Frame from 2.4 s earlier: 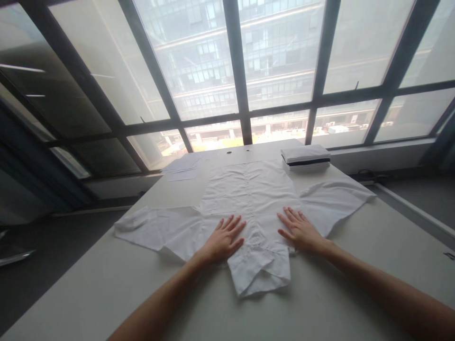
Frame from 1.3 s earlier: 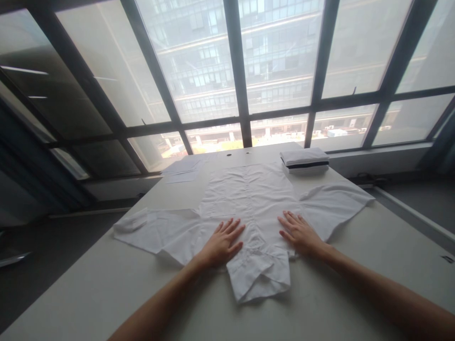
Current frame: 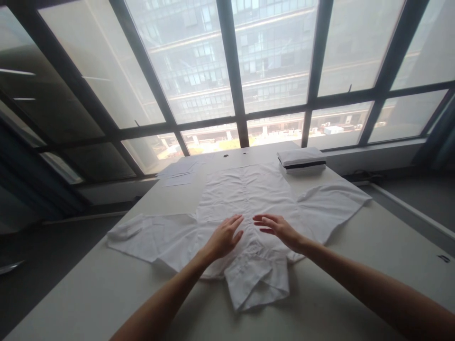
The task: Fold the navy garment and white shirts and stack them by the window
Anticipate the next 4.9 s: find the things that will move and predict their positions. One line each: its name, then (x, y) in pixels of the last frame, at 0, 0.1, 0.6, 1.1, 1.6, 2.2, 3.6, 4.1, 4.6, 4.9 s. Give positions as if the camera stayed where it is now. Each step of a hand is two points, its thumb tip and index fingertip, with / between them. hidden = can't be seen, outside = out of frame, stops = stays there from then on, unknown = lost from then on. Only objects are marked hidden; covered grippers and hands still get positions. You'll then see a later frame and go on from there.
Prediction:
right hand: (262, 219)/(254, 218) (256, 210)/(247, 214) (294, 182)/(285, 180) (279, 186)/(269, 186) (263, 196)/(251, 199) (288, 196)/(276, 196) (269, 203)/(265, 199) (262, 222)/(256, 213) stops

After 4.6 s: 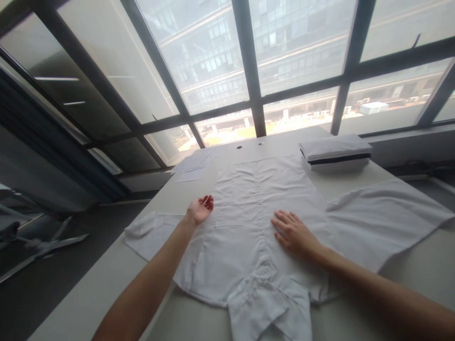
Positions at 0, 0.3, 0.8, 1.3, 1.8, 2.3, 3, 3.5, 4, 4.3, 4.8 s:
left hand: (209, 200)/(212, 193) (255, 198)/(265, 201) (224, 183)/(227, 177) (244, 210)/(249, 202) (236, 239)/(239, 222) (248, 214)/(249, 202) (255, 214)/(253, 199) (255, 214)/(253, 200) (240, 190)/(251, 189) (214, 175)/(216, 172) (256, 206)/(254, 191)
right hand: (277, 233)/(269, 221) (277, 233)/(268, 221) (276, 232)/(269, 221) (277, 232)/(269, 220) (288, 228)/(284, 212) (262, 194)/(254, 198) (276, 182)/(265, 186) (313, 172)/(302, 170) (267, 188)/(261, 188) stops

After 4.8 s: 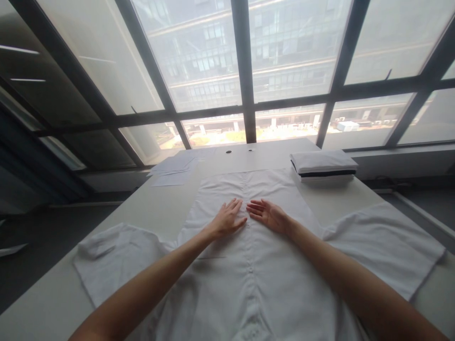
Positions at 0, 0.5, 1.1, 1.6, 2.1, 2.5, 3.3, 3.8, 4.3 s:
left hand: (246, 221)/(244, 203) (248, 221)/(244, 204) (248, 221)/(244, 204) (248, 220)/(244, 203) (248, 221)/(245, 203) (248, 221)/(245, 204) (247, 220)/(245, 204) (232, 190)/(242, 197) (224, 166)/(231, 166)
right hand: (260, 201)/(252, 202) (273, 181)/(265, 183) (273, 171)/(266, 172) (250, 181)/(243, 188) (255, 181)/(250, 189) (259, 162)/(251, 166) (279, 182)/(278, 176) (259, 198)/(250, 208) (257, 204)/(250, 206)

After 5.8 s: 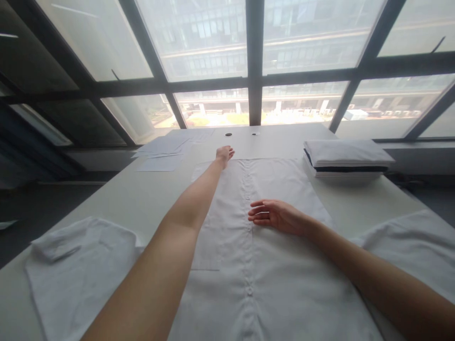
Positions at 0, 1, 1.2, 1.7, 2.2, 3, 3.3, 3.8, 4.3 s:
right hand: (263, 205)/(254, 205) (263, 205)/(253, 205) (263, 205)/(253, 205) (263, 203)/(256, 201) (263, 204)/(256, 202) (264, 208)/(257, 207) (264, 209)/(257, 207) (269, 209)/(260, 205) (287, 253)/(282, 226)

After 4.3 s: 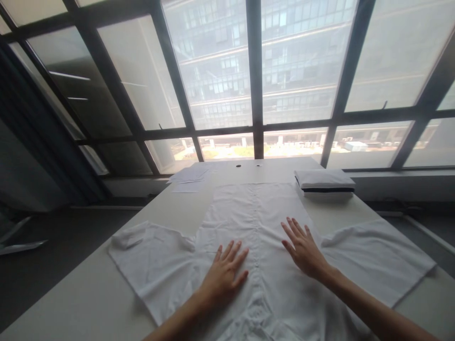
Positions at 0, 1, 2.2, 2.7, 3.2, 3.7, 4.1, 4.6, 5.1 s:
right hand: (281, 244)/(278, 227) (294, 208)/(282, 206) (379, 243)/(376, 232) (392, 253)/(404, 251) (388, 247)/(398, 245) (366, 241)/(381, 220) (314, 263)/(313, 235) (356, 250)/(352, 237) (375, 259)/(379, 254)

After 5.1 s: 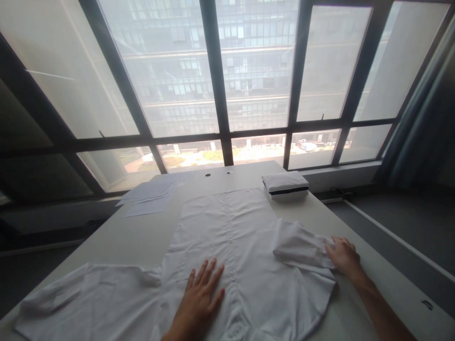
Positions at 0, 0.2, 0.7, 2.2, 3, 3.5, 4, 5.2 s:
left hand: (219, 288)/(224, 267) (219, 287)/(223, 267) (260, 276)/(262, 255) unknown
right hand: (329, 245)/(331, 240) (329, 245)/(329, 244) (310, 238)/(307, 228) (306, 241)/(298, 234) (286, 229)/(280, 226) (282, 235)/(280, 228) (294, 229)/(285, 223) (284, 248)/(278, 232)

